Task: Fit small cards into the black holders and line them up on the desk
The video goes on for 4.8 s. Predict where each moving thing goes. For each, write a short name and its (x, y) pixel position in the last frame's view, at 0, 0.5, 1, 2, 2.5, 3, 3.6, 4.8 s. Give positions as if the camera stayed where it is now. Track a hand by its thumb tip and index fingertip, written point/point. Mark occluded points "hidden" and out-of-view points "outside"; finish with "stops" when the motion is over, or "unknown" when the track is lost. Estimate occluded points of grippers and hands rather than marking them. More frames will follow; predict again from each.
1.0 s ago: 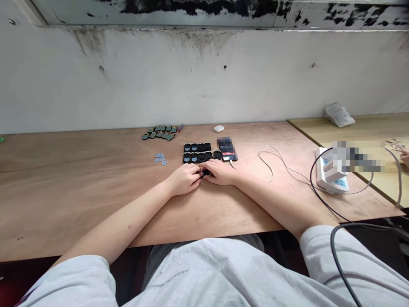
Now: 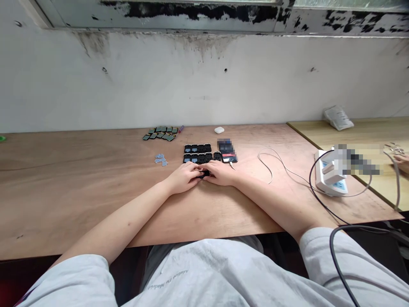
black card holder: (205, 173) (204, 174) (202, 170) (180, 149) stops
black card holder: (218, 157) (218, 157) (218, 157) (218, 157) (217, 155) (217, 161) (193, 177) (196, 176)
small blue card: hidden (201, 176) (199, 171) (187, 157) (182, 151) stops
small blue card: hidden hidden hidden hidden hidden hidden (157, 159) (194, 173)
left hand: (199, 179)/(205, 176) (200, 179)/(204, 175) (197, 174)/(200, 172) (180, 153)/(181, 150) (173, 159)/(170, 149) (160, 157)/(161, 155) (157, 156)/(157, 157) (194, 172)/(194, 170)
right hand: (205, 178)/(198, 168) (205, 179)/(198, 170) (204, 180)/(198, 167) (202, 193)/(192, 178) (206, 172)/(202, 166) (209, 165)/(214, 162) (201, 192)/(194, 183) (202, 182)/(196, 175)

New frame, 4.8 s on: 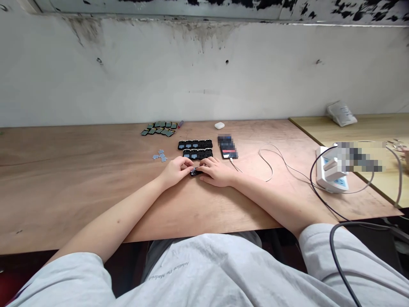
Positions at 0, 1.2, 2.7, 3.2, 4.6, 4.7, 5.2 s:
black card holder: (195, 171) (198, 171) (197, 170) (198, 169) (197, 169) (197, 169) (176, 146)
small blue card: (193, 169) (196, 171) (195, 170) (195, 170) (195, 169) (195, 168) (174, 149)
left hand: (194, 168)/(193, 166) (193, 174)/(196, 173) (191, 172)/(197, 170) (192, 173)/(198, 171) (192, 172)/(199, 171) (192, 172)/(199, 172) (175, 154)/(176, 151)

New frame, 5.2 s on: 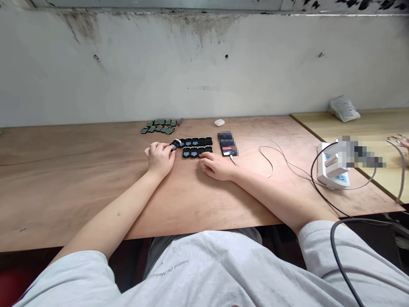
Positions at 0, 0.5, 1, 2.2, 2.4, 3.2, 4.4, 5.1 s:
black card holder: (176, 144) (180, 152) stops
black card holder: (209, 150) (209, 150) (209, 151) (210, 161) (210, 160) (210, 160) (198, 169) (201, 169)
black card holder: (209, 141) (209, 141) (208, 141) (213, 149) stops
small blue card: (174, 147) (177, 150) (181, 154) stops
left hand: (175, 151)/(175, 149) (180, 157)/(180, 155) (172, 152)/(172, 151) (160, 152)/(160, 151) (162, 151)/(161, 149) (162, 151)/(163, 150) (187, 159)/(190, 159) (198, 168)/(200, 169)
right hand: (205, 169)/(198, 164) (204, 170)/(199, 167) (204, 155)/(206, 147) (205, 164)/(209, 162) (205, 164)/(209, 162) (205, 162)/(207, 162) (205, 172)/(198, 168) (204, 173)/(204, 168)

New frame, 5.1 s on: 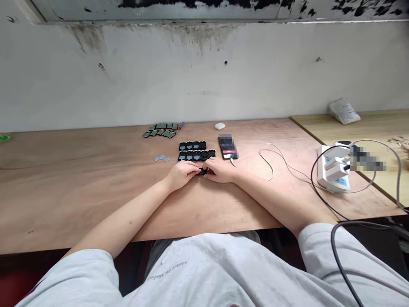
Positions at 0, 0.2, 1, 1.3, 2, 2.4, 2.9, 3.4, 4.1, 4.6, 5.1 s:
black card holder: (183, 146) (183, 146) (183, 146) (183, 146) (183, 146) (183, 146) (187, 146) (193, 146) stops
black card holder: (202, 172) (202, 172) (204, 170) (201, 171) (172, 144) (176, 146) (180, 146) (187, 147) stops
black card holder: (203, 145) (203, 145) (203, 145) (203, 145) (203, 145) (203, 145) (206, 145) (213, 144) stops
black holder with blue card: (189, 146) (189, 146) (189, 146) (189, 146) (189, 146) (189, 146) (193, 146) (200, 145) stops
black holder with blue card: (196, 145) (196, 145) (196, 145) (196, 145) (196, 145) (196, 145) (200, 145) (206, 145) stops
small blue card: (182, 148) (182, 148) (182, 148) (182, 148) (182, 148) (182, 148) (186, 148) (193, 147) (196, 146) stops
small blue card: hidden hidden hidden (199, 171) (170, 147) (175, 147) (180, 148) (187, 148) stops
left hand: (198, 171)/(201, 172) (199, 170)/(201, 171) (197, 176)/(203, 176) (197, 176)/(201, 176) (172, 149)/(172, 147) (178, 149)/(177, 149) (181, 151)/(180, 149) (185, 154)/(186, 149) (188, 152)/(189, 147) (185, 154)/(182, 149) (191, 160)/(187, 155)
right hand: (205, 176)/(204, 172) (205, 176)/(204, 171) (207, 174)/(204, 171) (206, 174)/(204, 171) (211, 159)/(209, 154) (214, 150)/(220, 148) (207, 160)/(209, 154) (207, 164)/(211, 159) stops

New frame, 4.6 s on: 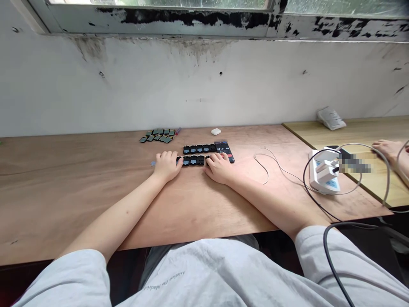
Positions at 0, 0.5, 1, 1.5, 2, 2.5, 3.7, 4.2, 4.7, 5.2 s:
black card holder: (180, 160) (182, 159) (185, 160) (186, 160) (188, 160) (191, 160) (194, 159) stops
black card holder: (208, 159) (211, 158) (211, 156) (211, 156) (210, 163) (199, 172) (199, 173) (196, 173) (199, 173) (200, 172)
black card holder: (201, 160) (204, 160) (204, 158) (203, 158) (210, 157) stops
black holder with blue card: (187, 161) (190, 159) (190, 160) (190, 159) (198, 159) stops
black holder with blue card: (194, 160) (197, 160) (197, 160) (196, 159) (202, 158) stops
small blue card: hidden hidden hidden hidden hidden (160, 162) (159, 161) (166, 156) (195, 171) (196, 172)
left hand: (183, 158)/(179, 154) (189, 164)/(185, 160) (191, 163)/(185, 161) (193, 163)/(186, 160) (192, 161)/(188, 161) (189, 165)/(190, 161) (158, 163)/(159, 161) (168, 156)/(166, 156) (196, 170)/(197, 171) (196, 178)/(201, 174)
right hand: (206, 167)/(209, 165) (206, 166)/(210, 166) (208, 162)/(211, 162) (210, 162)/(212, 163) (205, 170)/(209, 171) (200, 181)/(200, 177) (203, 177)/(201, 174) stops

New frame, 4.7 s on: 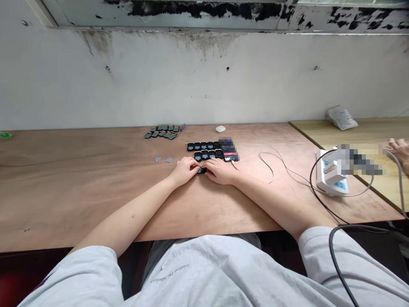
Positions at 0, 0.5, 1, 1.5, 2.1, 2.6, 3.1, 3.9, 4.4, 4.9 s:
black card holder: (202, 171) (203, 170) (204, 170) (204, 170) (204, 169) (184, 157) (191, 156) stops
small blue card: (199, 168) (200, 169) (200, 170) (200, 170) (190, 164) (182, 159) (191, 157) stops
left hand: (199, 167)/(200, 168) (199, 175)/(204, 172) (198, 173)/(203, 171) (198, 173)/(203, 172) (199, 173)/(204, 172) (186, 160)/(183, 159) (189, 162)/(190, 157) stops
right hand: (207, 173)/(202, 170) (206, 173)/(202, 170) (207, 173)/(204, 170) (208, 173)/(204, 170) (208, 173)/(201, 167) (211, 161)/(211, 155) (215, 154)/(216, 152) (208, 155)/(213, 153) (210, 161)/(214, 157) (209, 163)/(213, 159)

